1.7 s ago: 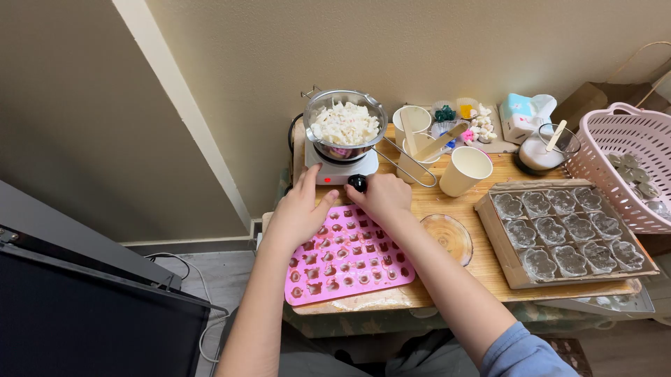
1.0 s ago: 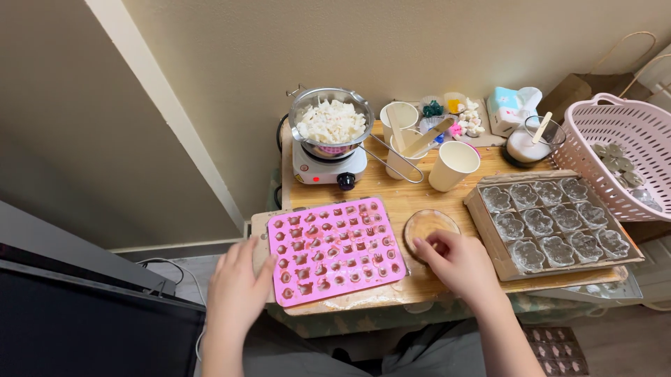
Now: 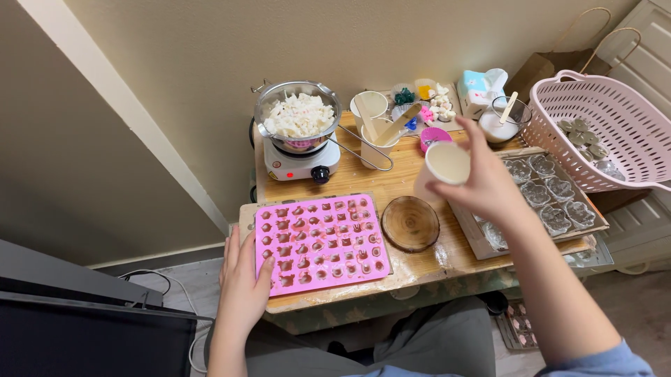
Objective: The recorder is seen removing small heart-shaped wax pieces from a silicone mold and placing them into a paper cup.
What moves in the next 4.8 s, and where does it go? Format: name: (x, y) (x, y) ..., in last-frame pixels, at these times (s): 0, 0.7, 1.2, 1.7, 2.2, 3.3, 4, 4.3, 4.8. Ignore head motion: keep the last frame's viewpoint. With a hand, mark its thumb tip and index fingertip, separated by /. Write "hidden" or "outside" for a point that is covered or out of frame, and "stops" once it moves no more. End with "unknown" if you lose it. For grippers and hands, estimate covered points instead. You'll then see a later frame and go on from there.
pink silicone mold: (322, 243) (329, 247) (329, 247) (325, 244) (321, 221) (353, 224) (332, 248) (327, 249) (324, 242)
white paper cup: (443, 171) (429, 214) (434, 214) stops
left hand: (270, 259)/(254, 231) (271, 257)/(258, 237) (263, 255)/(263, 230) (261, 256)/(265, 232) (266, 262)/(273, 234) (309, 207)/(318, 197) (298, 209)/(296, 211) (264, 256)/(255, 272) (293, 300)/(304, 294)
right hand: (433, 186)/(462, 115) (413, 243)/(444, 172) (386, 268)/(398, 270) (379, 248)/(382, 253) (371, 214)/(362, 211) (396, 214)/(366, 201) (394, 231)/(392, 212) (388, 241)/(392, 219) (372, 261)/(374, 236)

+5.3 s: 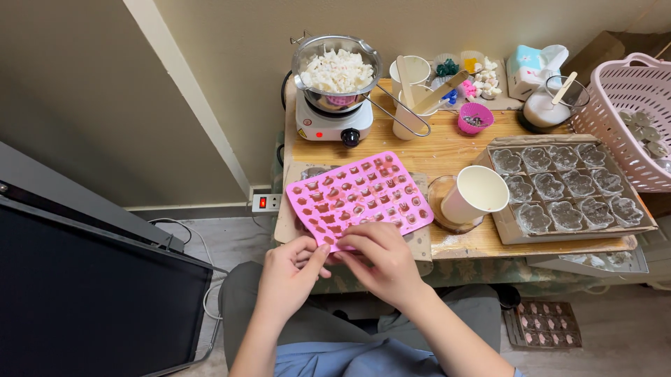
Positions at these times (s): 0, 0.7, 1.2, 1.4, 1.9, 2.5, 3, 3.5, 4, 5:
small reddish wax piece: (328, 240) (328, 240) (343, 228) (341, 229) (337, 230) (332, 236) (443, 209) (492, 194) hidden hidden
left hand: (325, 247)/(328, 254) (331, 235)/(333, 240) (333, 233)/(335, 239) (333, 233)/(335, 240) (331, 232)/(331, 245) (323, 237)/(319, 249) (309, 245)/(309, 256) (305, 242)/(286, 213) (314, 234)/(318, 222) (321, 241)/(325, 227)
right hand: (341, 255)/(345, 241) (345, 240)/(350, 222) (343, 235)/(344, 218) (342, 234)/(343, 218) (340, 237)/(341, 221) (334, 242)/(339, 229) (446, 212)/(453, 202) (484, 196)/(492, 188) (452, 227)/(490, 162) (335, 245)/(333, 220)

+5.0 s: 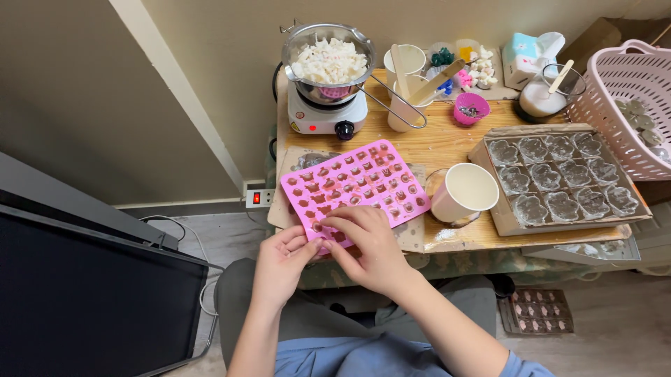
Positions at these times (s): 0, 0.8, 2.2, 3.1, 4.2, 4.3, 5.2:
small reddish wax piece: (318, 226) (318, 226) (318, 226) (316, 226) (311, 225) (311, 227) (481, 194)
left hand: (316, 241)/(320, 226) (314, 233)/(323, 226) (310, 231)/(317, 226) (312, 233)/(319, 223) (309, 231)/(315, 223) (309, 232)/(314, 223) (315, 231)/(311, 213)
right hand: (330, 247)/(328, 220) (325, 242)/(320, 214) (322, 240)/(320, 215) (324, 241)/(320, 214) (320, 234)/(318, 216) (320, 234)/(321, 218) (478, 196)/(488, 186)

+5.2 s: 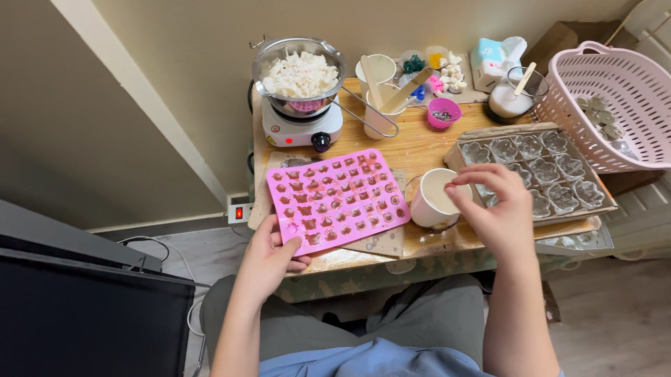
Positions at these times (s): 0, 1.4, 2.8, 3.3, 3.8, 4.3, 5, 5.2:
left hand: (299, 237)/(294, 219) (278, 221)/(280, 224) (293, 228)/(281, 240) (295, 223)/(295, 209) (297, 226)/(302, 219) stops
right hand: (451, 191)/(459, 180) (314, 232)/(312, 212) (319, 262)/(316, 235) (314, 251)/(312, 244) (304, 233)/(302, 203) (304, 233)/(300, 206) (304, 230)/(301, 208) (302, 226)/(299, 209)

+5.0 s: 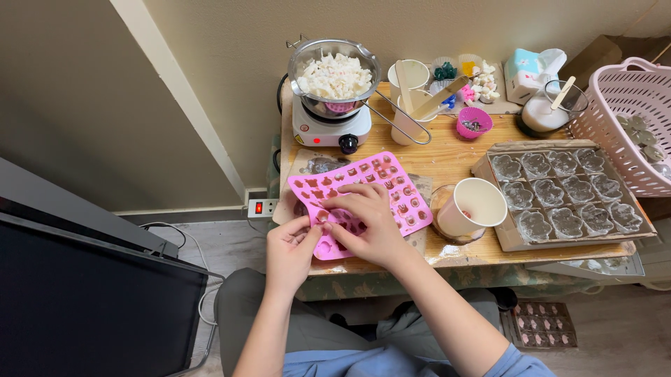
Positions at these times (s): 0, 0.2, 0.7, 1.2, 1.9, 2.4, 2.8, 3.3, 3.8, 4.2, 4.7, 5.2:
small reddish wax piece: (322, 218) (321, 214) (361, 210) (485, 191) hidden hidden hidden hidden hidden hidden hidden hidden
small reddish wax piece: (314, 201) (314, 201) (314, 201) (314, 201) (314, 201) (314, 201) (314, 201) (314, 201) (348, 207) (353, 210) (492, 199) hidden
left hand: (320, 226)/(325, 215) (320, 226)/(325, 215) (321, 228)/(318, 206) (307, 207)/(316, 200) (308, 206)/(315, 199) (308, 205)/(313, 200) (308, 205)/(313, 200) (307, 202)/(312, 199) (310, 201)/(313, 196) (311, 197)/(313, 194) (318, 202)/(321, 192) (308, 198)/(314, 190)
right hand: (328, 228)/(327, 205) (326, 223)/(325, 206) (365, 217)/(371, 199) (484, 198)/(493, 187) (311, 184)/(301, 149) (324, 197)/(303, 160) (322, 196)/(304, 163) (324, 193)/(316, 158) (351, 220)/(349, 200) (358, 219)/(359, 202) (493, 206)/(499, 195) (460, 216)/(464, 200)

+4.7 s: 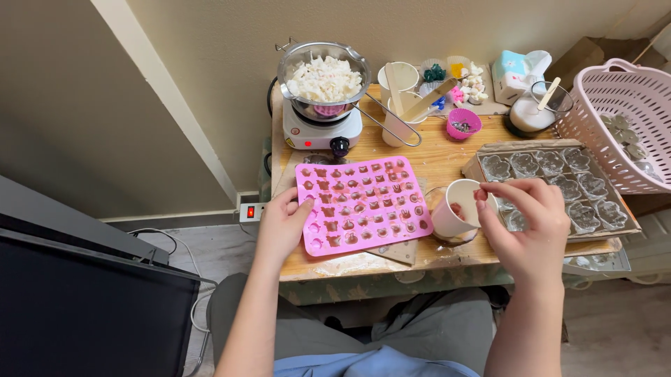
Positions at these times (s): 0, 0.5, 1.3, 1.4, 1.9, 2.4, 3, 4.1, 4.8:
small reddish wax piece: (308, 184) (308, 184) (308, 184) (308, 184) (302, 186) (304, 182) (300, 168) (491, 179) hidden
left hand: (312, 202)/(315, 192) (303, 198)/(308, 190) (300, 197)/(306, 191) (300, 196)/(305, 190) (297, 193)/(302, 188) (298, 191)/(303, 186) (297, 190)/(303, 185) (304, 189)/(307, 186) (297, 187)/(303, 181)
right hand: (482, 201)/(488, 190) (451, 212)/(454, 196) (306, 181)/(311, 184) (305, 181)/(313, 185) (301, 178)/(307, 183) (302, 175)/(305, 180) (310, 170)/(306, 159) (501, 184)/(502, 181) (431, 204)/(434, 194)

